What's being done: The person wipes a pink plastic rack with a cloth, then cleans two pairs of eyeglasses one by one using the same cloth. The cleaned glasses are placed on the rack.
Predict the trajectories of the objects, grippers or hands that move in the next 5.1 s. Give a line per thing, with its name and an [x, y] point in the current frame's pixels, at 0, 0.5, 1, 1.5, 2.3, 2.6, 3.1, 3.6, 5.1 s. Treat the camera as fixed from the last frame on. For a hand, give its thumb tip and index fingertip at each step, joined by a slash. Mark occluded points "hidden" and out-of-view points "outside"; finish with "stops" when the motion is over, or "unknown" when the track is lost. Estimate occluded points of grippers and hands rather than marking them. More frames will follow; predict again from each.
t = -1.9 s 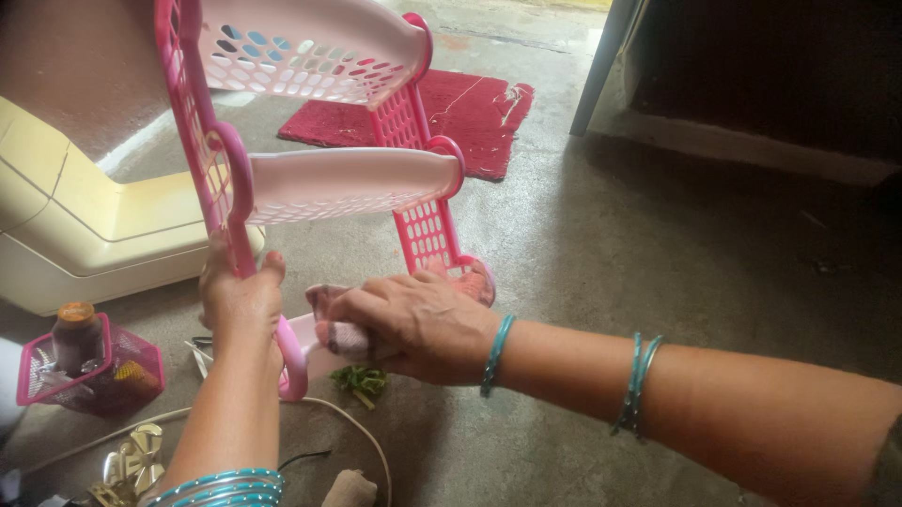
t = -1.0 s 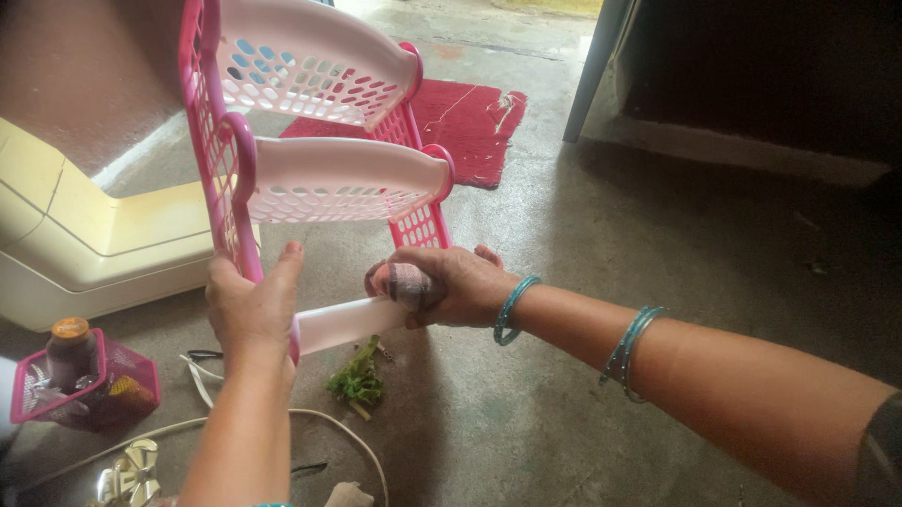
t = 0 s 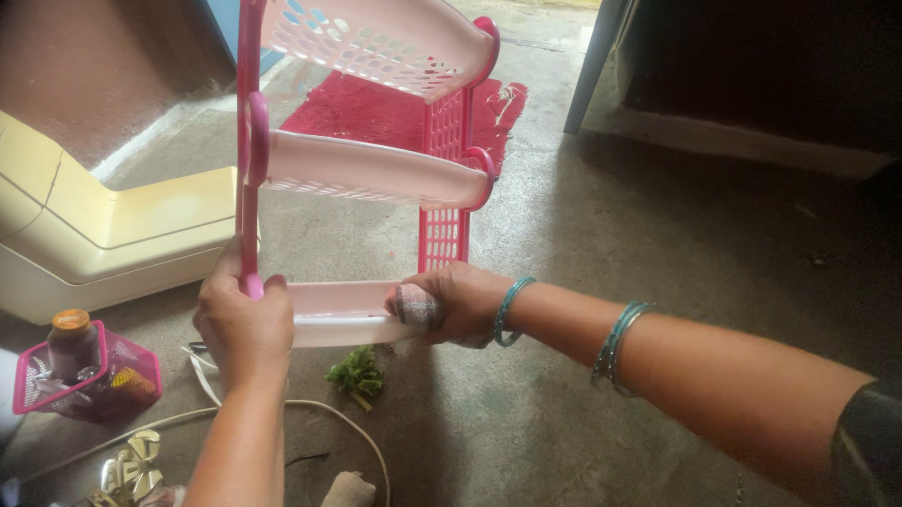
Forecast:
pink three-tier plastic rack: [366, 169] [388, 162] [411, 174] [430, 176] [395, 175] [385, 175] [403, 176] [435, 180] [385, 197]
red checked cloth: [414, 306] [402, 295] [399, 321] [413, 322] [407, 327] [412, 327] [416, 334] [419, 330] [446, 292]
left hand: [274, 280]/[255, 240] [307, 264]/[187, 315] [332, 298]/[298, 311] [335, 282]/[299, 291] [307, 289]/[316, 296] [307, 286]/[295, 303] [313, 288]/[312, 305] [338, 268]/[203, 283] [275, 300]/[270, 286]
right hand: [421, 346]/[386, 314] [402, 337]/[387, 297] [413, 370]/[386, 320] [427, 368]/[383, 320] [424, 359]/[407, 334] [432, 346]/[413, 337] [403, 346]/[415, 349] [434, 362]/[412, 336] [409, 304]/[411, 283]

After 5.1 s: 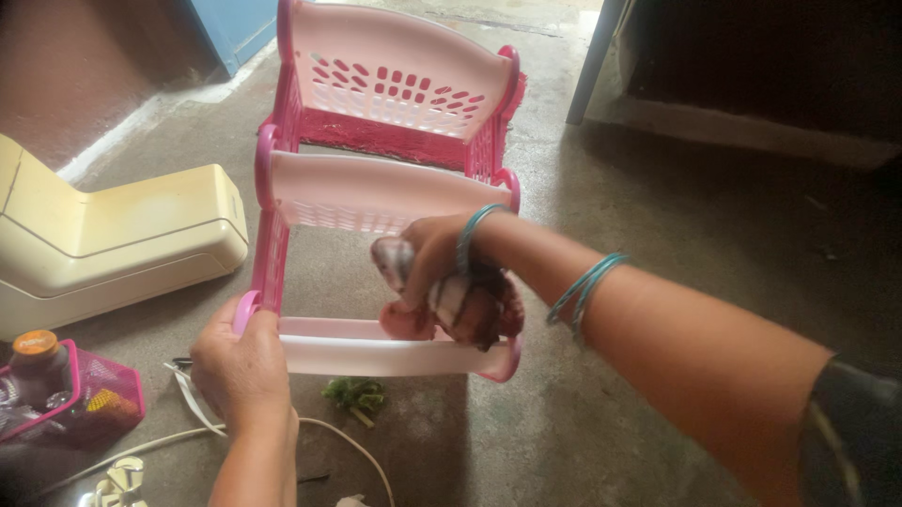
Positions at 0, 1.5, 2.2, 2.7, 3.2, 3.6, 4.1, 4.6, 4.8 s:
pink three-tier plastic rack: [381, 194] [420, 191] [435, 191] [426, 192] [416, 199] [380, 269] [404, 234] [389, 212] [374, 234]
red checked cloth: [448, 293] [431, 339] [417, 339] [390, 315] [360, 309] [388, 233] [387, 148] [377, 14] [371, 28]
left hand: [267, 307]/[261, 291] [278, 287]/[266, 275] [285, 279]/[273, 268] [295, 278]/[277, 266] [292, 274]/[258, 286] [294, 235]/[280, 258] [259, 185]/[275, 222] [206, 121]/[272, 167] [203, 109]/[266, 174]
right hand: [411, 307]/[410, 284] [415, 345]/[424, 337] [395, 334]/[392, 325] [360, 317]/[334, 294] [384, 370]/[338, 299] [397, 291]/[341, 234] [398, 206]/[321, 151] [308, 134]/[247, 56] [253, 155]/[222, 85]

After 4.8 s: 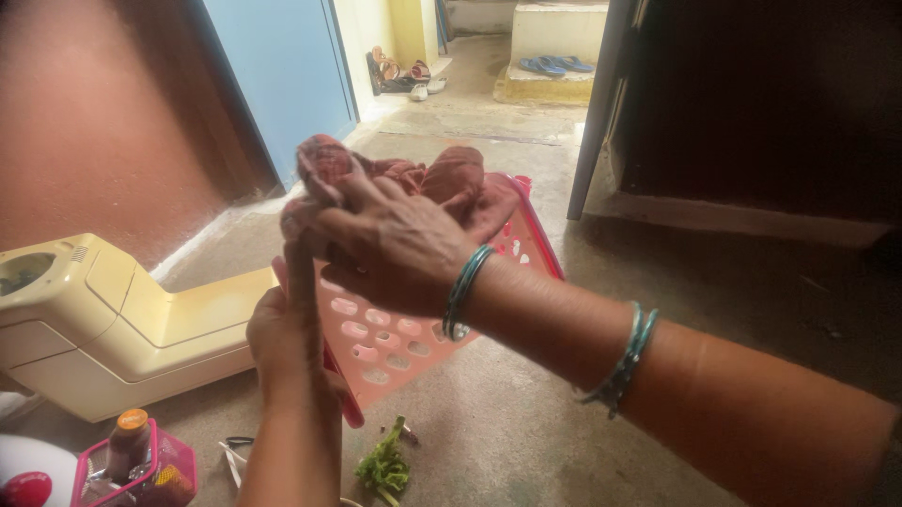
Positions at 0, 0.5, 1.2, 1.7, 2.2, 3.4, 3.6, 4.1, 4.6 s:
pink three-tier plastic rack: [402, 324] [403, 291] [455, 241] [424, 226] [391, 263] [401, 244] [393, 236] [367, 213] [349, 192]
red checked cloth: [402, 183] [405, 172] [380, 205] [398, 251] [441, 196] [456, 279] [458, 273] [486, 257] [395, 282]
left hand: [289, 243]/[322, 279] [277, 239]/[310, 253] [254, 221]/[297, 226] [248, 201]/[292, 235] [257, 211]/[297, 239] [260, 207]/[308, 228] [277, 207]/[294, 231] [259, 208]/[259, 212] [235, 202]/[243, 212]
right hand: [318, 271]/[302, 226] [383, 213]/[357, 186] [326, 257]/[289, 240] [379, 336]/[327, 297] [430, 226]/[415, 193] [443, 283]/[489, 246] [449, 276]/[494, 241] [487, 251]/[529, 225] [384, 281]/[421, 256]

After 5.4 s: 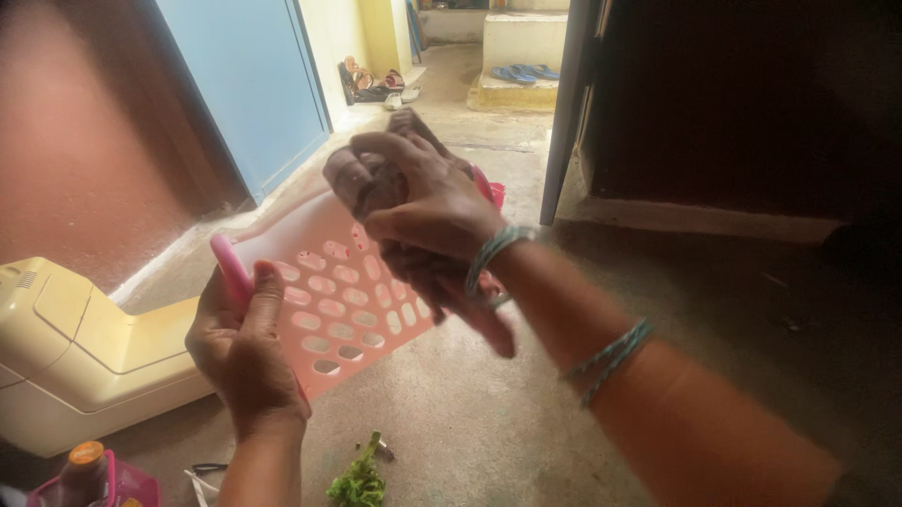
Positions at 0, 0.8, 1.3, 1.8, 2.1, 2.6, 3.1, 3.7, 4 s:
pink three-tier plastic rack: [350, 282] [361, 285] [321, 230] [293, 238] [299, 238] [312, 281] [341, 278] [308, 282] [317, 281]
red checked cloth: [409, 232] [477, 284] [436, 317] [442, 300] [442, 301] [394, 336] [355, 264] [360, 287] [372, 306]
left hand: [264, 263]/[255, 243] [263, 306]/[268, 301] [266, 276]/[242, 305] [180, 222]/[210, 263] [201, 264]/[215, 272] [236, 288]/[241, 302] [266, 304]/[270, 307] [262, 330]/[253, 323] [275, 344]/[261, 330]
right hand: [378, 231]/[368, 146] [415, 300]/[394, 242] [393, 305]/[406, 289] [395, 314]/[419, 318] [410, 320]/[415, 322] [334, 250]/[344, 190] [365, 92]/[350, 150] [355, 154]/[345, 192] [355, 191]/[347, 217]

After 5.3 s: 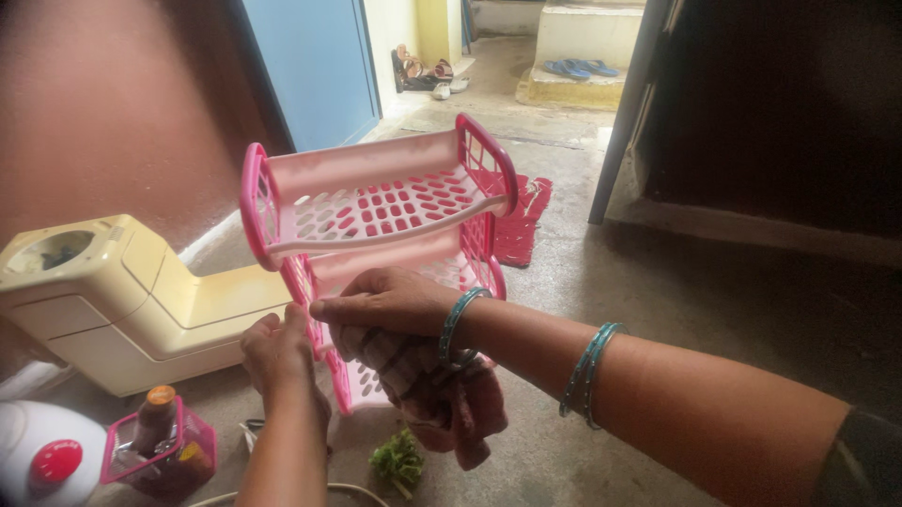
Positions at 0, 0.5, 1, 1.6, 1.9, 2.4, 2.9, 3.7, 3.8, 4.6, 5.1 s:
pink three-tier plastic rack: [388, 253] [388, 276] stops
red checked cloth: [423, 377] [308, 407] [125, 372] [18, 415] [22, 430] [31, 398] [68, 343] [47, 356] [57, 370] outside outside
left hand: [298, 308]/[302, 323] [151, 277]/[188, 290] [46, 259]/[85, 286] outside outside outside [27, 262]/[50, 289] outside outside outside outside
right hand: [323, 308]/[347, 331] [197, 319]/[226, 348] outside/[41, 222] outside outside/[1, 305] outside/[29, 328] outside outside/[21, 158] outside outside outside

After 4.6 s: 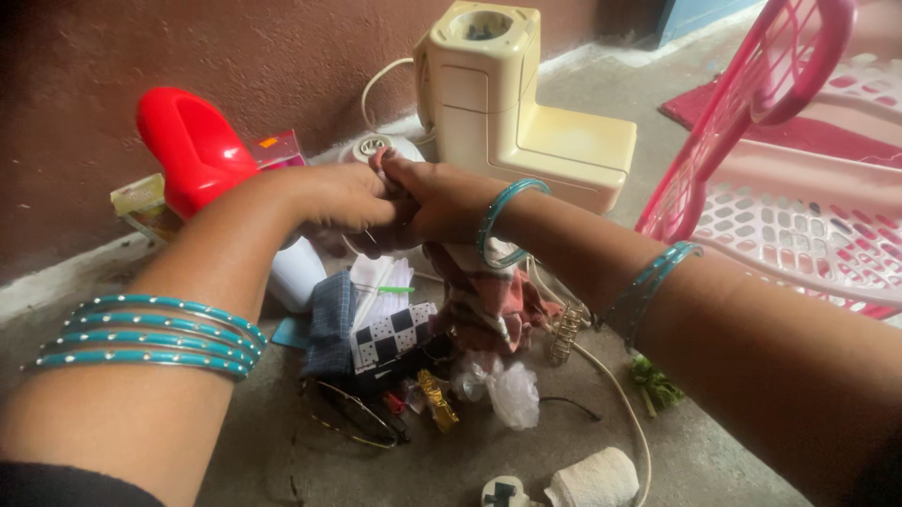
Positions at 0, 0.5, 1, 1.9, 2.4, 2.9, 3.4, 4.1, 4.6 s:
red checked cloth: [479, 289] [469, 330] [438, 371] [449, 327] [478, 189] [479, 120] [469, 108] [450, 151] [496, 131]
gold-framed dark-lens eyeglasses: [350, 415] [350, 415] [350, 415] [359, 358] [375, 174] outside [346, 28] [314, 40] [352, 7]
left hand: [400, 219]/[396, 231] [351, 292]/[342, 309] [351, 386]/[321, 364] [346, 310]/[363, 319] [370, 61]/[370, 61] outside outside outside outside
right hand: [391, 247]/[382, 161] [398, 307]/[373, 254] [381, 353]/[350, 308] [378, 312]/[349, 253] [376, 108]/[367, 52] outside outside outside outside

